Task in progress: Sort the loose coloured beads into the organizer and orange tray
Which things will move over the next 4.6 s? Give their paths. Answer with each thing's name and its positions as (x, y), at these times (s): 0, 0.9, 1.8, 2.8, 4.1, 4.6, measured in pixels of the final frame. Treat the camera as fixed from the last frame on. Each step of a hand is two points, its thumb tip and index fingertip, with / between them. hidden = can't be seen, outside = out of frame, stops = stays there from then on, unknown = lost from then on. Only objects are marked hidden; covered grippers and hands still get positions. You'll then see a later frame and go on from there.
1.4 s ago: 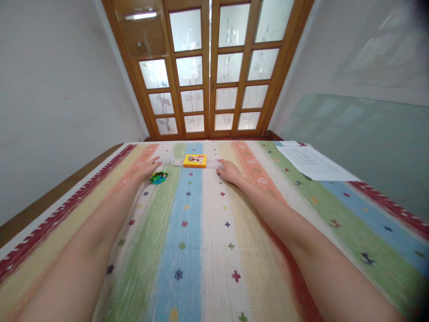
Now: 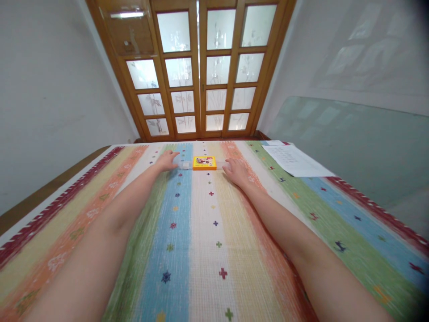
left hand: (178, 166)/(179, 153) (177, 170)/(179, 157) (218, 176)/(220, 168) unknown
right hand: (225, 167)/(226, 161) (223, 170)/(223, 163) (228, 170)/(226, 164) (226, 167)/(222, 165) (218, 171)/(216, 173) (229, 168)/(229, 170)

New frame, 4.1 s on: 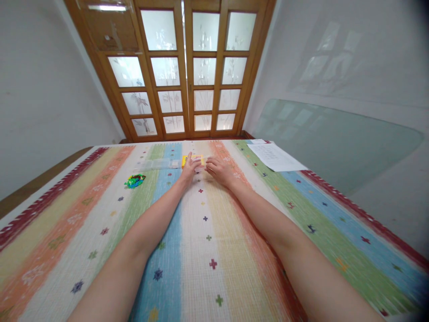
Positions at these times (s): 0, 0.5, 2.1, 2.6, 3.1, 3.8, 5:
clear hinged plastic box: (200, 164) (212, 162) hidden (212, 157) stops
left hand: (200, 162)/(191, 151) (189, 163)/(191, 158) (185, 175)/(186, 169) (185, 175)/(188, 169) (187, 176)/(189, 169) (188, 177)/(191, 169) (178, 172)/(180, 164)
right hand: (206, 169)/(205, 171) (217, 166)/(217, 168) unknown

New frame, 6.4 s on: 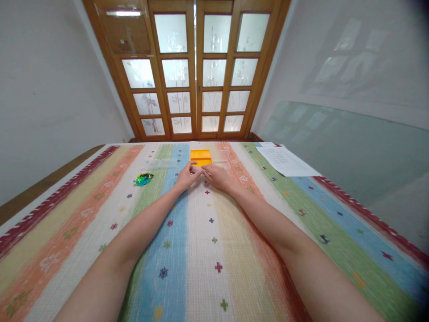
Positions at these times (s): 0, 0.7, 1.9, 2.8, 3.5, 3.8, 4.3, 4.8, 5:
small clear box with white patch: (198, 171) (203, 169) (184, 166) stops
clear hinged plastic box: (171, 163) (171, 163) (171, 163) (170, 162) (166, 158) (182, 162) (194, 171) stops
left hand: (201, 171)/(197, 165) (196, 176)/(200, 161) (184, 172)/(186, 169) (171, 167)/(172, 159) (166, 163)/(163, 155) (180, 167)/(177, 153) (198, 173)/(193, 163) stops
right hand: (203, 172)/(201, 171) (213, 162)/(209, 162) (216, 169)/(213, 168) (217, 168)/(214, 166) (216, 168)/(214, 167) (207, 168)/(205, 167) (203, 174)/(202, 173) (204, 175)/(202, 176) (203, 175)/(201, 177)

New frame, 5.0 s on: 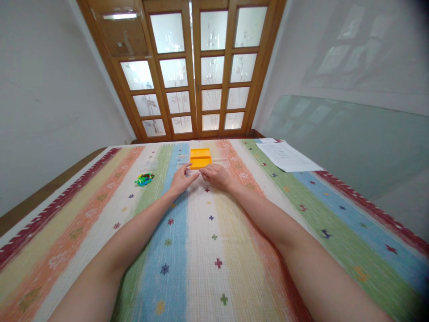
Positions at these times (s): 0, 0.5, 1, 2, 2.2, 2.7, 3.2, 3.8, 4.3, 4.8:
clear hinged plastic box: (194, 172) (192, 171) (204, 174) (168, 164) (169, 164) (172, 164) (174, 164) (170, 162) stops
clear hinged plastic box: hidden hidden hidden hidden hidden hidden hidden (152, 160) (143, 163) (184, 169)
left hand: (198, 174)/(192, 164) (196, 176)/(191, 160) (196, 183)/(201, 167) (161, 167)/(164, 157) (161, 170)/(165, 162) (171, 170)/(173, 169) (171, 170)/(176, 169) (153, 165)/(153, 158) (143, 159)/(137, 158) (184, 174)/(183, 163)
right hand: (203, 174)/(201, 175) (202, 172)/(202, 175) (212, 159)/(209, 162) (209, 165)/(207, 167) (209, 165)/(207, 168) (208, 167)/(208, 171) (208, 167)/(208, 173) (208, 168)/(209, 173) (207, 168)/(208, 173) (194, 177)/(191, 173)

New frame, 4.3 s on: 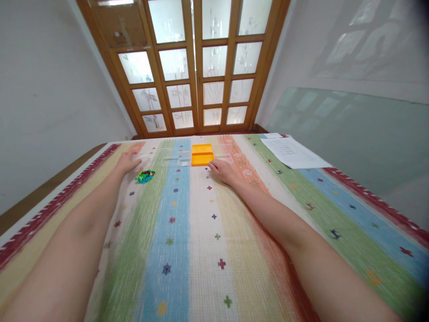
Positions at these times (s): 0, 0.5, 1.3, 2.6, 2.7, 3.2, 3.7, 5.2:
clear hinged plastic box: (143, 160) (185, 166) (199, 174) (160, 161) (158, 160) (160, 160) (160, 158) (156, 161)
bunch of green and blue beads: (145, 176) (145, 176) (145, 176) (145, 176) (145, 176) (145, 176) hidden (174, 176)
left hand: (143, 156)/(137, 155) (186, 171)/(184, 160) (196, 183)/(196, 160) unknown
right hand: (209, 165)/(210, 170) (196, 174)/(193, 170) (208, 163)/(203, 161) (207, 166)/(206, 169) (207, 166)/(207, 170) (206, 167)/(207, 172) stops

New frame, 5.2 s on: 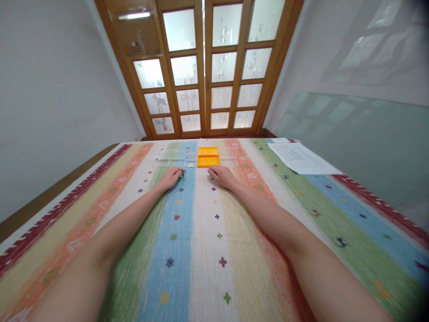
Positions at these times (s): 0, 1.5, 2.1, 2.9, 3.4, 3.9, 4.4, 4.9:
bunch of green and blue beads: (181, 174) (206, 178) (206, 178) (209, 178) (208, 178) (202, 181) stops
small green bead piece: hidden hidden hidden hidden hidden (190, 159) (158, 160) (168, 164)
left hand: (181, 172)/(185, 173) (209, 183)/(212, 176) (206, 179)/(209, 176) (209, 174)/(209, 175) (208, 173)/(209, 174) (189, 160)/(191, 159) (157, 163)/(157, 159) (171, 164)/(172, 160)
right hand: (209, 171)/(210, 176) (219, 169)/(217, 171) (215, 178)/(212, 177) (214, 175)/(213, 175) (213, 175)/(212, 176) (211, 177)/(209, 178) (210, 178)/(209, 180) (209, 179)/(207, 180)

